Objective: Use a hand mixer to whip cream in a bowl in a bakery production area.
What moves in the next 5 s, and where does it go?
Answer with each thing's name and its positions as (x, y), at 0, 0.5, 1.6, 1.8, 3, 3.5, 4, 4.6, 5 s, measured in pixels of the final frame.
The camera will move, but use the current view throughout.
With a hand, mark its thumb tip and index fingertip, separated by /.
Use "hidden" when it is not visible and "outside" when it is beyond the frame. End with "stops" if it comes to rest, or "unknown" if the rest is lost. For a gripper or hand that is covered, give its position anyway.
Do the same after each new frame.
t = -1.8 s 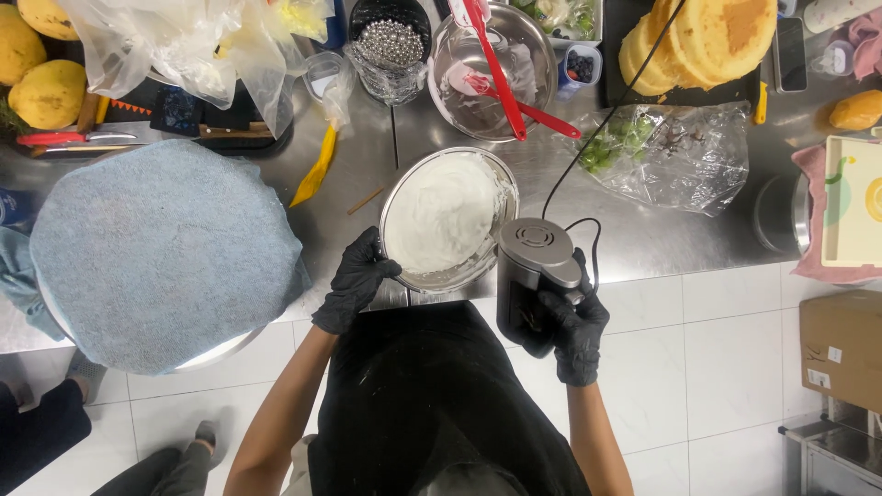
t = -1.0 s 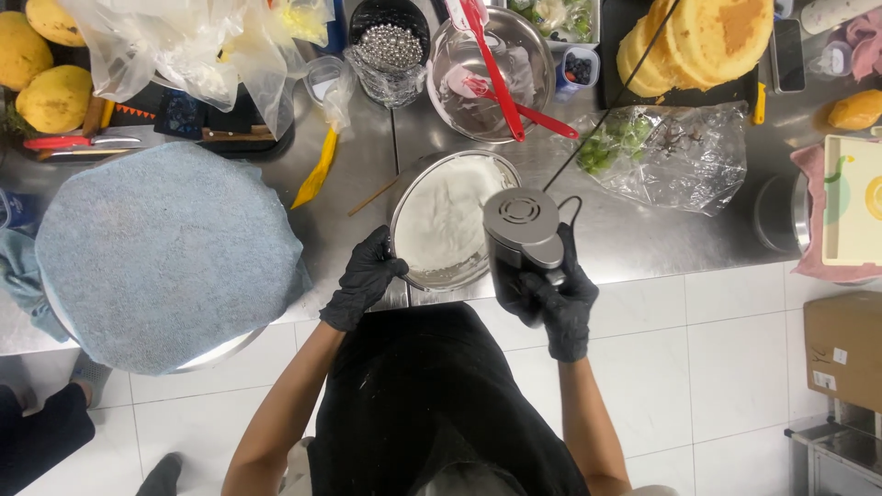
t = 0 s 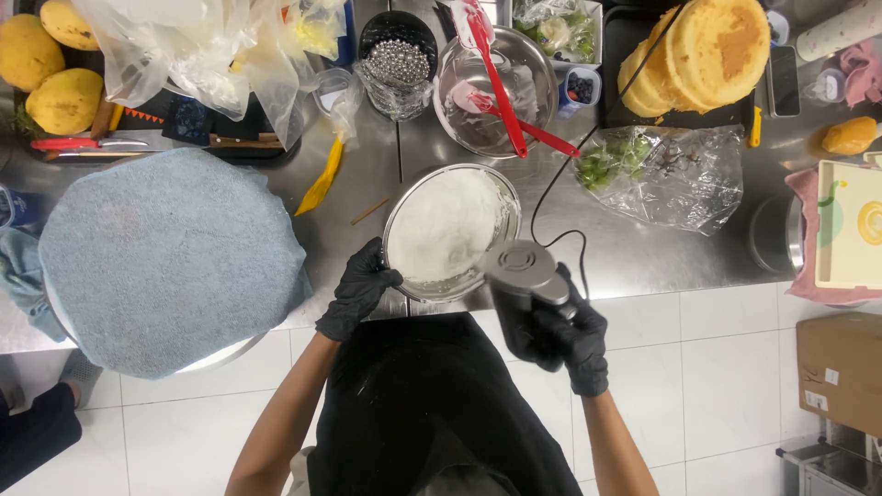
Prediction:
black and silver hand mixer: (526, 293) (500, 304) (500, 289) (521, 300) (514, 281) (495, 273) (508, 293) (500, 259) (500, 296)
right hand: (538, 318)/(551, 280) (524, 336)/(536, 290) (511, 311)/(533, 265) (537, 319)/(542, 294) (536, 295)/(541, 270) (517, 290)/(522, 256) (532, 306)/(539, 270) (523, 279)/(526, 270) (523, 310)/(531, 272)

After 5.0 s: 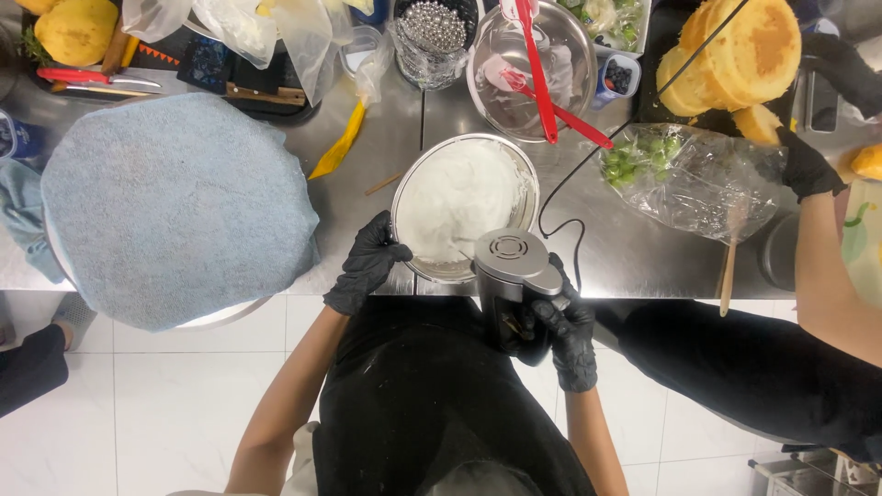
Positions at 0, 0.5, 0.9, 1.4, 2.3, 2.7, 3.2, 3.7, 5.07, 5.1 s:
black and silver hand mixer: (515, 287) (519, 252) (556, 258) (548, 272) (532, 266) (529, 270) (541, 282) (509, 258) (511, 270) (514, 275)
left hand: (406, 254)/(408, 230) (415, 254)/(415, 230) (418, 253)/(415, 229) (404, 250)/(407, 226) (409, 261)/(407, 233) (409, 260)/(401, 238) (414, 263)/(404, 221) (403, 269)/(397, 215) (418, 272)/(405, 215) (416, 272)/(401, 212)
right hand: (538, 303)/(550, 265) (532, 293)/(556, 247) (561, 285)/(594, 245) (545, 300)/(566, 255) (551, 278)/(553, 268) (560, 281)/(557, 276) (567, 300)/(567, 286) (529, 282)/(534, 256) (530, 299)/(545, 257) (534, 303)/(544, 265)

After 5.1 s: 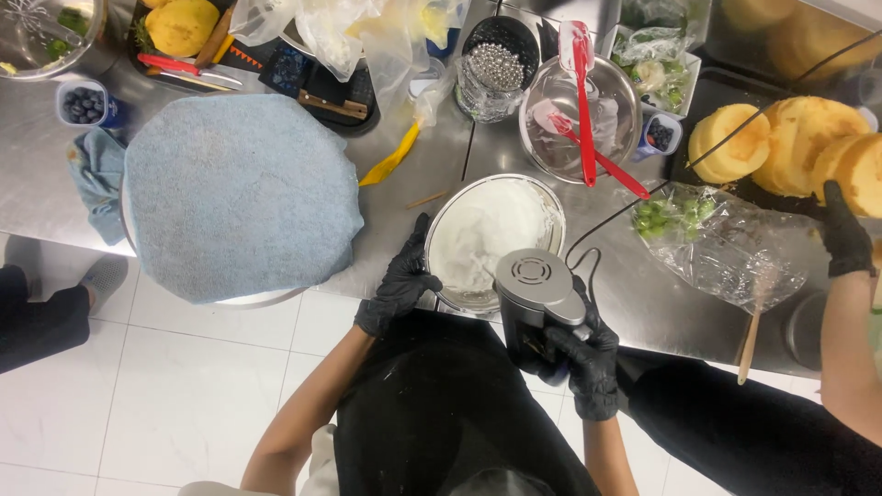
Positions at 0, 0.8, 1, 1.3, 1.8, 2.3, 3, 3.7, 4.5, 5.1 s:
black and silver hand mixer: (536, 306) (555, 324) (580, 303) (522, 296) (558, 280) (570, 319) (589, 312) (580, 306) (555, 286) (572, 290)
left hand: (440, 289)/(436, 230) (444, 292)/(444, 244) (445, 291)/(443, 240) (442, 293)/(441, 232) (444, 294)/(445, 238) (447, 293)/(444, 226) (446, 288)/(457, 231) (440, 291)/(453, 229) (440, 287)/(447, 216) (441, 291)/(456, 238)
right hand: (552, 336)/(567, 301) (575, 345)/(587, 315) (586, 321)/(612, 286) (533, 334)/(553, 291) (559, 300)/(597, 260) (585, 332)/(602, 298) (595, 333)/(616, 308) (586, 331)/(597, 305) (561, 321)/(595, 281) (577, 310)/(609, 273)

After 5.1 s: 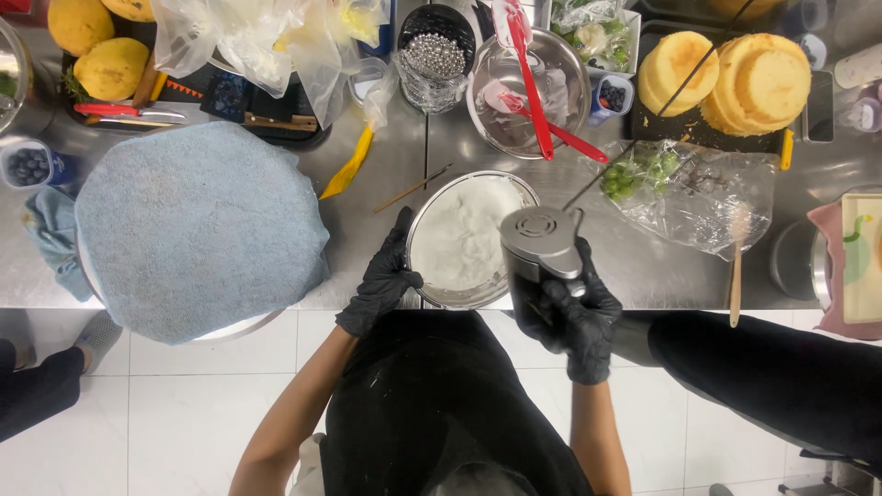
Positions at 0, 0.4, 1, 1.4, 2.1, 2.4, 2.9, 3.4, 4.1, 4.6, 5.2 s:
black and silver hand mixer: (542, 267) (519, 306) (504, 304) (548, 269) (541, 289) (525, 282) (527, 298) (539, 289) (507, 275) (505, 303) (554, 298)
left hand: (417, 287)/(423, 231) (413, 285)/(402, 221) (411, 281)/(410, 216) (423, 285)/(422, 225) (423, 284)/(407, 217) (420, 284)/(410, 222) (420, 284)/(401, 212) (419, 284)/(407, 216) (424, 281)/(415, 222) (418, 280)/(406, 216) (423, 284)/(416, 227)
right hand: (549, 286)/(576, 244) (538, 338)/(543, 312) (525, 337)/(539, 298) (551, 301)/(578, 256) (560, 304)/(567, 285) (544, 300)/(551, 276) (548, 313)/(556, 287) (561, 304)/(568, 286) (521, 305)/(537, 270) (526, 336)/(529, 316) (576, 313)/(582, 292)

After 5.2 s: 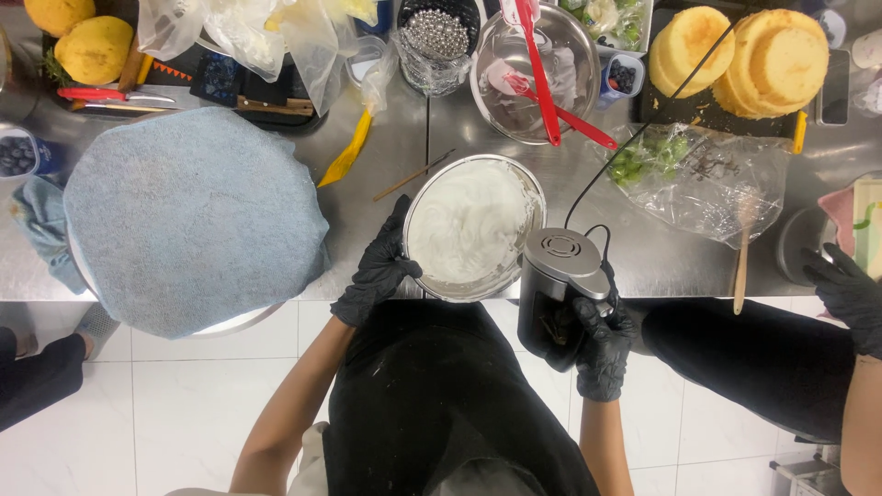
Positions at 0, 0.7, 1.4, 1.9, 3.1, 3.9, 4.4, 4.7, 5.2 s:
black and silver hand mixer: (560, 291) (507, 265) (549, 296) (532, 262) (550, 275) (516, 291) (558, 283) (536, 257) (492, 288)
right hand: (582, 307)/(589, 285) (520, 301)/(545, 253) (566, 312)/(575, 297) (545, 290)/(568, 251) (567, 293)/(593, 256) (538, 319)/(544, 301) (579, 293)/(595, 264) (553, 277)/(577, 237) (516, 337)/(524, 326)

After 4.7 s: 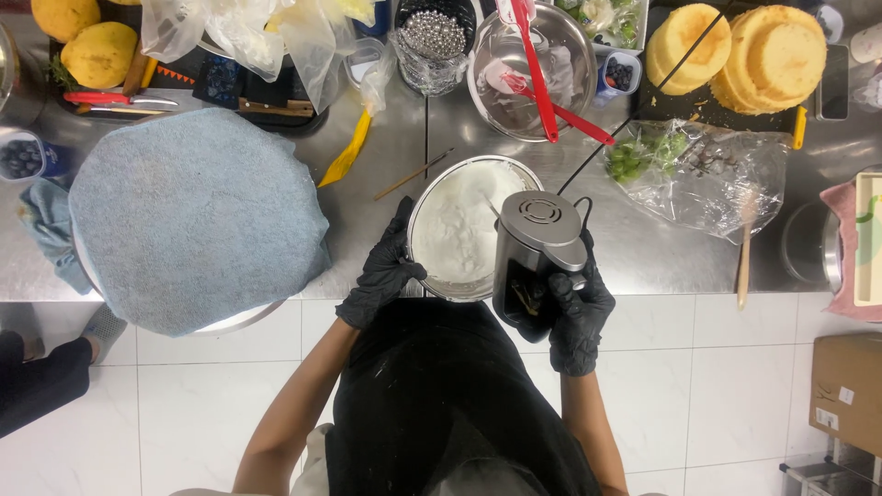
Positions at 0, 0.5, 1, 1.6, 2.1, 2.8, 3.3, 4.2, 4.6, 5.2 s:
black and silver hand mixer: (537, 258) (494, 290) (552, 300) (523, 263) (531, 286) (525, 280) (533, 281) (541, 269) (510, 274) (544, 299)
left hand: (431, 277)/(420, 218) (421, 274)/(412, 206) (424, 277)/(415, 214) (427, 277)/(418, 219) (419, 275)/(415, 214) (424, 276)/(405, 206) (424, 275)/(405, 205) (428, 276)/(411, 207) (422, 273)/(412, 205) (425, 274)/(404, 201)
right hand: (555, 278)/(579, 238) (518, 339)/(526, 329) (571, 310)/(592, 274) (538, 291)/(564, 246) (551, 297)/(570, 261) (552, 303)/(565, 266) (572, 299)/(572, 274) (594, 283)/(577, 271) (554, 297)/(554, 258) (585, 309)/(584, 275)

